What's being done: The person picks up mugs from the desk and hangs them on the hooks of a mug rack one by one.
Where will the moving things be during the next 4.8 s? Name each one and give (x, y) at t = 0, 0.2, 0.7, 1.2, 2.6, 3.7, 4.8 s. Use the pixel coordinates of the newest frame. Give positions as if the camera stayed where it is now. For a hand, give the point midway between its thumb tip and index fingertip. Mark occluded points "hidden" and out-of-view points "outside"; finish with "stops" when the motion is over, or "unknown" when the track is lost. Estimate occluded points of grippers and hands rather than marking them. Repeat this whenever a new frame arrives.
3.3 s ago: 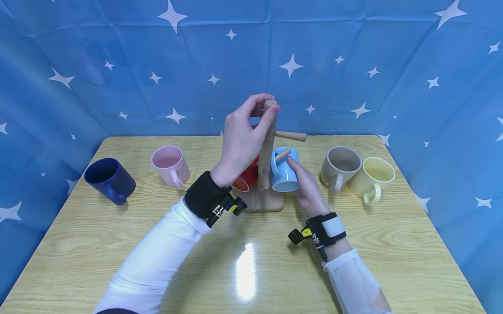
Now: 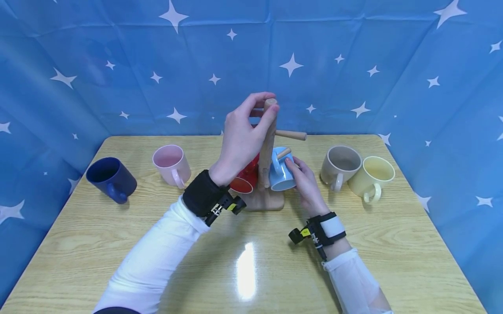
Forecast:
left hand: (275, 105) (273, 102) (270, 100) (250, 111) (236, 169) (242, 171) (247, 173)
right hand: (289, 157) (291, 157) (295, 155) (304, 159) (344, 175) (329, 179) (355, 174)

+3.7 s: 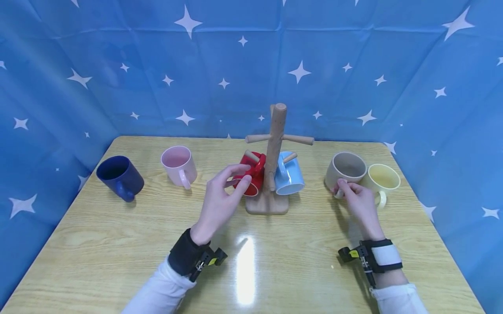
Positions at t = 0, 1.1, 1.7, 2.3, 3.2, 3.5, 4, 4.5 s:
gray mug: (345, 173) (338, 175) (321, 185) (293, 183) (271, 186) (269, 187) (263, 189) (261, 187)
left hand: (249, 173) (254, 175) (270, 180) (268, 173) (265, 174) (268, 176) (262, 176) (259, 173)
right hand: (335, 185) (361, 180) (359, 185) (333, 179) (310, 181) (306, 183) (301, 186) (294, 185)

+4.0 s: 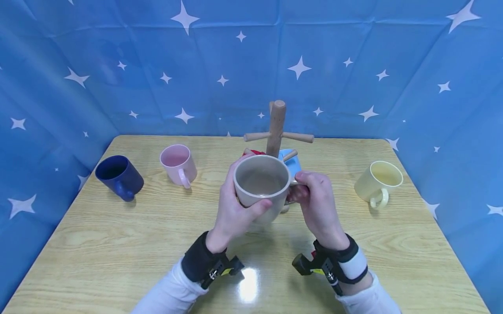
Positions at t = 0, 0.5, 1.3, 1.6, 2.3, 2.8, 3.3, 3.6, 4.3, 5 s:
gray mug: (262, 188) (259, 186) (256, 185) (252, 183) (250, 182) (246, 185) (243, 193) (245, 195) (244, 196) (245, 201)
left hand: (261, 175) (258, 172) (254, 170) (251, 168) (248, 165) (243, 167) (241, 175) (242, 177) (240, 179) (241, 183)
right hand: (301, 185) (294, 183) (292, 171) (308, 156) (293, 114) (279, 112) (276, 108) stops

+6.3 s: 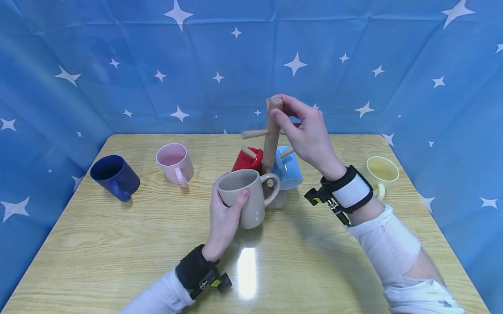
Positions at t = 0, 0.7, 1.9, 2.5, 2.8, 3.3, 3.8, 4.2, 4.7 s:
gray mug: (243, 197) (244, 197) (248, 195) (249, 196) (249, 196) (251, 196) stops
left hand: (239, 181) (239, 183) (243, 187) (244, 189) stops

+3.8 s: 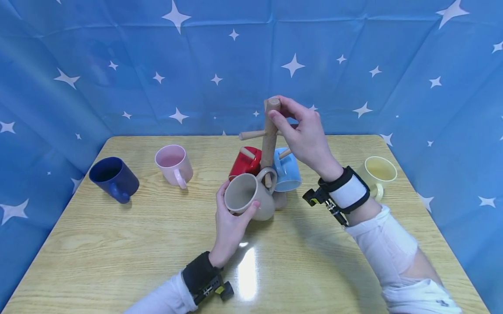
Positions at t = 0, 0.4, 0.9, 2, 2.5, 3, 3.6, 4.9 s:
left hand: (243, 190) (243, 192) (244, 192) (243, 190) (242, 189) (240, 187) (233, 181) (238, 166)
right hand: (268, 110) (268, 109) (268, 108) (268, 108) (268, 108) (268, 109) (275, 108) (342, 161)

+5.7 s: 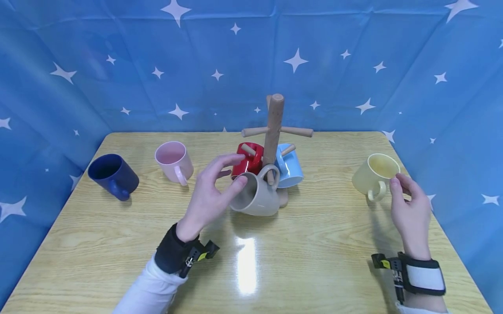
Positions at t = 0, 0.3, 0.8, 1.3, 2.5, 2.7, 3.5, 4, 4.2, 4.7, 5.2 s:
pale yellow mug: (376, 175) (376, 175) (377, 175) (378, 173) (338, 165) (331, 167) (301, 168) (283, 169) (279, 171) (269, 173) (266, 176)
left hand: (244, 168) (245, 169) (252, 169) (264, 170) (273, 169) (276, 168) (273, 164) (270, 164) (269, 164) (267, 166) (265, 167)
right hand: (392, 176) (386, 185) (377, 188) (374, 183) (361, 167) (351, 166) (328, 168) (309, 167) (299, 167) (293, 170) (294, 174)

